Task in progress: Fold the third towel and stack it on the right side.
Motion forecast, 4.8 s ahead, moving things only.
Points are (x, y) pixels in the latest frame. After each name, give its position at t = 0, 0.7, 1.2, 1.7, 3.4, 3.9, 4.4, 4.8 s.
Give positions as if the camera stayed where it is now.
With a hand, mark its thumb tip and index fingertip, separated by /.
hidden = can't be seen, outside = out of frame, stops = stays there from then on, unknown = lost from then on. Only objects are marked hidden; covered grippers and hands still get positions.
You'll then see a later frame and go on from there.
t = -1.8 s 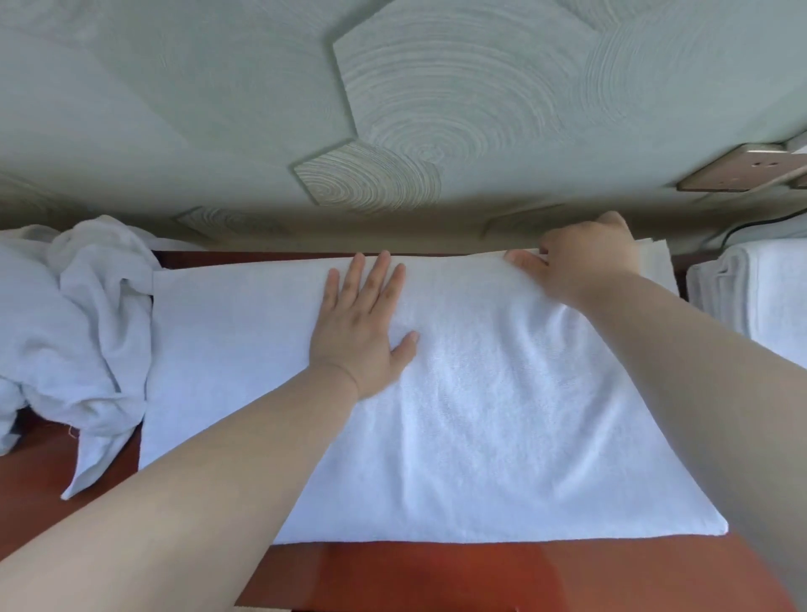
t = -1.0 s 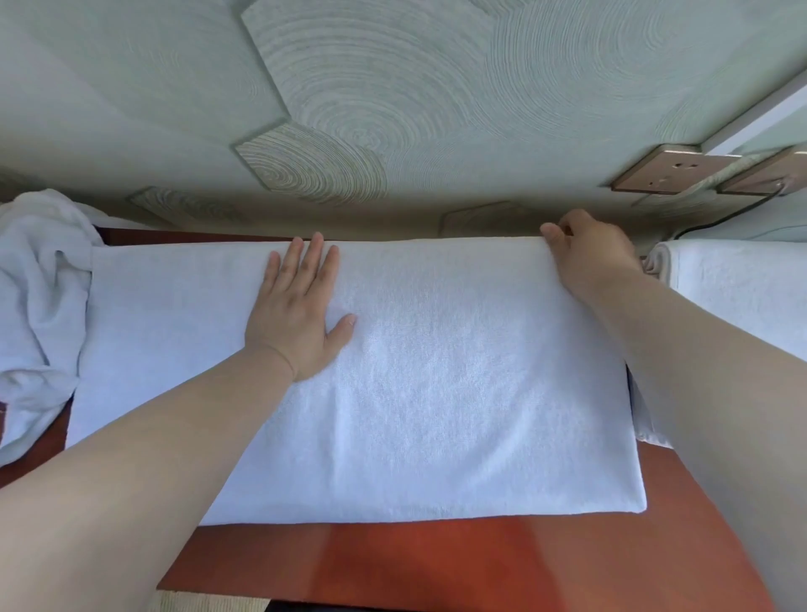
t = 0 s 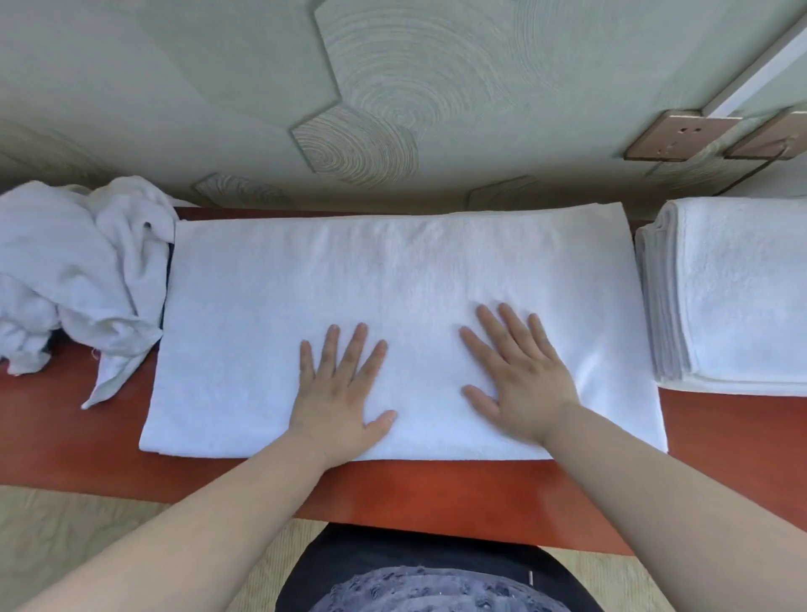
large white towel: (403, 334) (395, 370) (399, 362) (391, 357) (389, 341) (395, 352) (400, 355) (414, 361)
left hand: (388, 410)/(373, 343) (488, 420)/(485, 352) (484, 296)/(466, 246) (480, 290)/(457, 243) unknown
right hand: (470, 384)/(471, 327) (537, 413)/(555, 363) (588, 275)/(583, 229) (632, 261)/(604, 251) (624, 239)/(629, 235) (638, 240)/(633, 243) (642, 234)/(622, 223) (543, 316)/(555, 265)

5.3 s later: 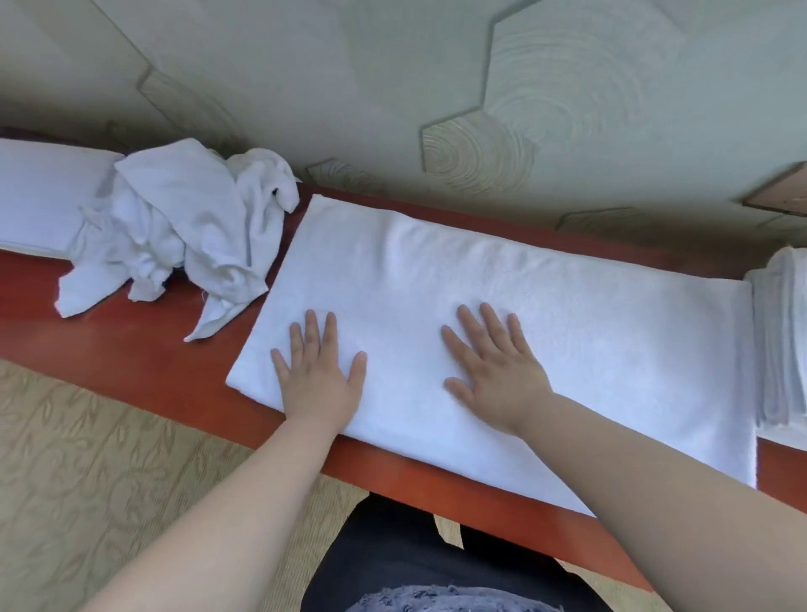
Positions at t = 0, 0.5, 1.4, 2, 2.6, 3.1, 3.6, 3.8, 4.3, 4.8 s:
large white towel: (504, 353) (442, 341) (405, 364) (424, 355) (489, 357) (550, 373) (559, 378) (560, 380) (563, 383) (556, 381)
left hand: (356, 354)/(326, 315) (316, 385)/(286, 337) (241, 378)/(233, 376) (239, 377)/(232, 372) (310, 423)/(302, 415) (424, 476)/(441, 471) (443, 478)/(465, 480) (448, 477)/(465, 482) (464, 418)/(453, 376) (456, 430)/(435, 351)
right hand: (448, 375)/(449, 326) (357, 266)/(371, 223) (326, 212)/(331, 207) (309, 221)/(328, 201) (408, 170)/(402, 169) (487, 239)/(494, 243) (527, 239)/(513, 223) (530, 241)/(518, 223) (490, 251)/(494, 223) (416, 282)/(423, 234)

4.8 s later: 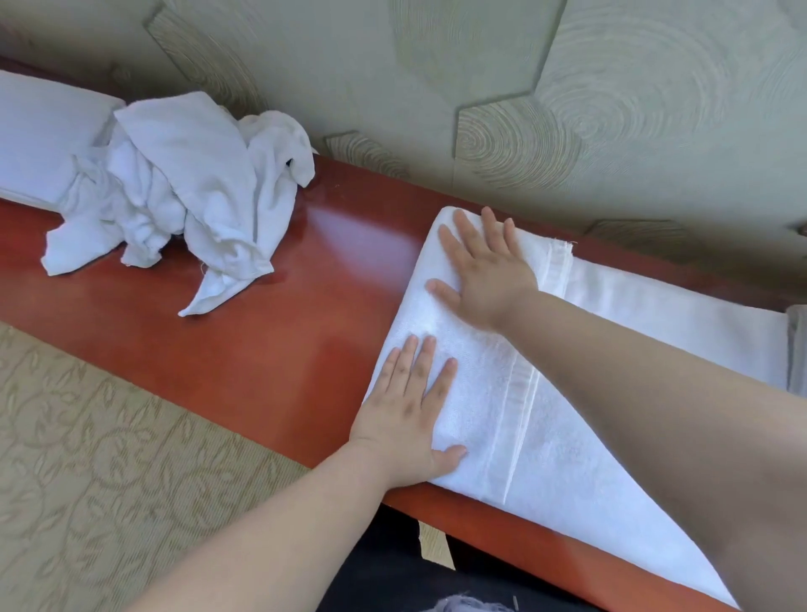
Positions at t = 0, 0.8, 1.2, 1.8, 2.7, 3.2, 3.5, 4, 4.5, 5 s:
large white towel: (574, 404) (585, 397) (569, 401) (500, 368) (542, 382) (549, 395) (559, 400) (510, 393) (438, 329) (428, 325)
left hand: (460, 441)/(446, 355) (452, 358)/(435, 305) (480, 352)/(498, 295) (450, 335)/(473, 279) (706, 326)/(725, 296) (665, 304)/(644, 281) (696, 304)/(674, 300) (645, 228)/(668, 224) (429, 179)/(432, 199) (402, 195)/(381, 172)
right hand: (433, 279)/(446, 227) (469, 367)/(480, 315) (456, 416)/(488, 360) (433, 390)/(468, 345) (613, 512)/(652, 466) (634, 552)/(679, 594) (663, 576)/(659, 573) (579, 548)/(607, 556) (328, 426)/(341, 411) (301, 420)/(316, 388)

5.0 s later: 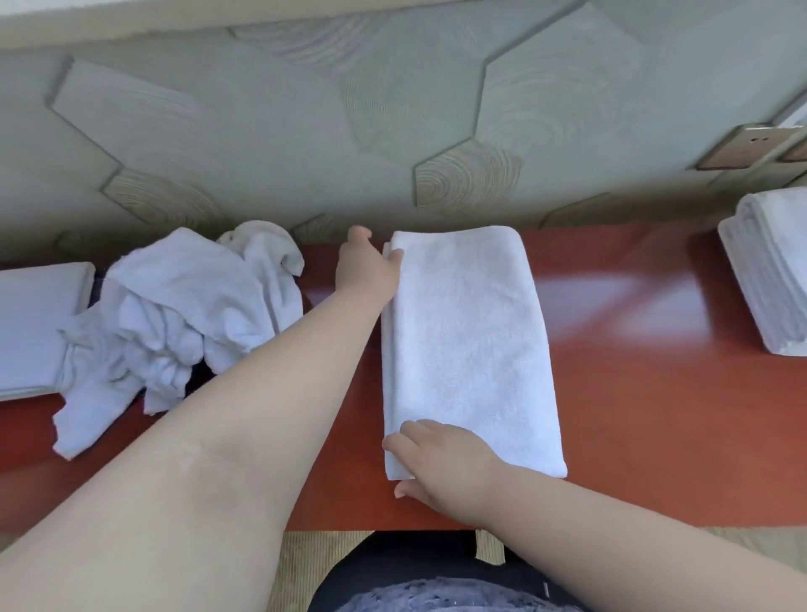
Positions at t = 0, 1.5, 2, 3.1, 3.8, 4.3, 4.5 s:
large white towel: (469, 347) (459, 354) (461, 352) (460, 352) (472, 341) (488, 358) (490, 358)
left hand: (397, 249)/(369, 238) (388, 276)/(374, 277) (386, 251)/(388, 226) (441, 287)/(436, 243) (366, 331)/(340, 339) (392, 373)/(362, 379) (395, 335)/(362, 357)
right hand: (398, 483)/(396, 447) (485, 295)/(490, 257) (509, 253)/(494, 228) (470, 327)/(482, 284) (594, 329)/(620, 310) (599, 366)/(624, 373) (593, 344)/(619, 348)

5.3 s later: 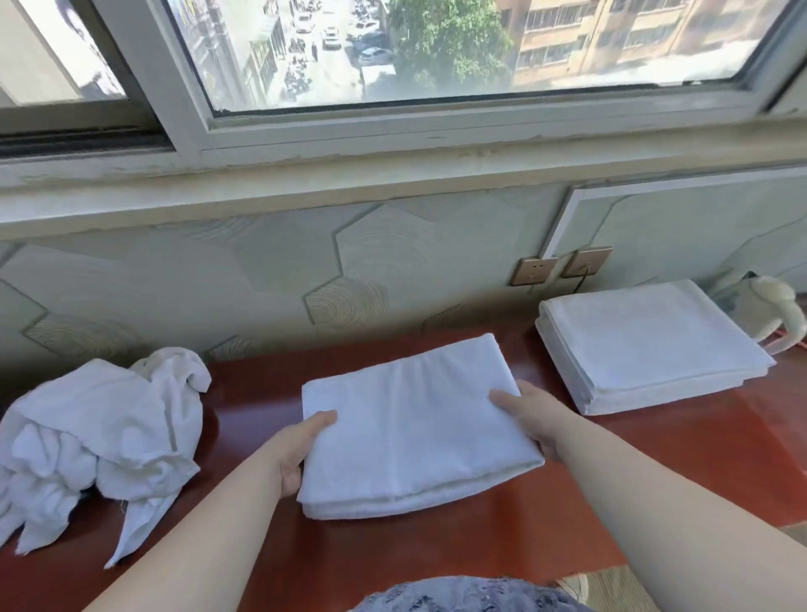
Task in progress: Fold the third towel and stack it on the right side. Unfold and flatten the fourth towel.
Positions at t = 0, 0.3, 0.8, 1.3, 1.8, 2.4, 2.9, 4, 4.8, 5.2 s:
large white towel: (414, 425) (488, 365) (597, 327) (592, 346) (599, 344) (583, 351) (592, 355) (585, 321) stops
left hand: (341, 418)/(346, 433) (435, 357)/(433, 368) (585, 296)/(580, 302) (590, 327)/(571, 343) (648, 337)/(615, 299) (619, 310)/(566, 288) (660, 340)/(624, 300) (551, 359)/(511, 330) (172, 526)/(141, 504) (82, 581)/(69, 566)
right hand: (488, 391)/(489, 394) (602, 323)/(598, 326) (739, 282)/(727, 291) (738, 312)/(732, 320) (725, 310)/(720, 285) (680, 309)/(662, 282) (680, 314)/(666, 283) (658, 320)/(650, 288) (349, 411)/(355, 365) (270, 450)/(278, 410)

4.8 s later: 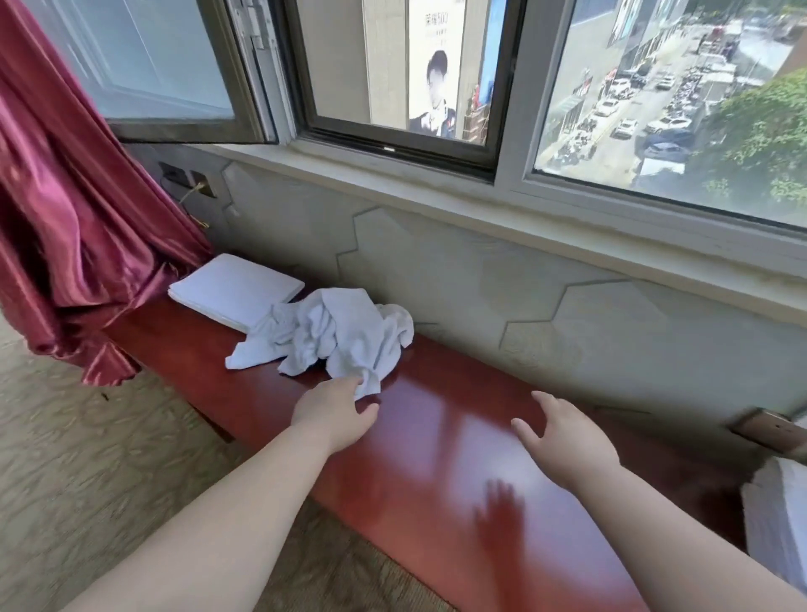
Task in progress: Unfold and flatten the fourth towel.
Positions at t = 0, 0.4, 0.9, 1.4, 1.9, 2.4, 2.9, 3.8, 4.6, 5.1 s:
small white towel: (359, 334) (359, 334) (359, 334) (357, 336) (356, 344) (370, 341) (385, 361) (483, 408) (481, 412) (479, 398)
left hand: (377, 402)/(364, 380) (325, 396)/(318, 386) (321, 393)/(319, 389) (312, 314)/(317, 302) (334, 301)/(340, 298) (356, 334)/(357, 315) (375, 309)/(370, 320) (403, 387)/(388, 388) (506, 353)/(499, 357) (503, 330)/(505, 333)
right hand: (517, 415)/(536, 388) (448, 403)/(462, 382) (395, 388)/(404, 381) (335, 347)/(356, 335) (336, 307)/(343, 311) (386, 301)/(388, 308) (415, 321)/(424, 321) (581, 406)/(586, 425) (516, 357)/(503, 352) (504, 337)/(505, 345)

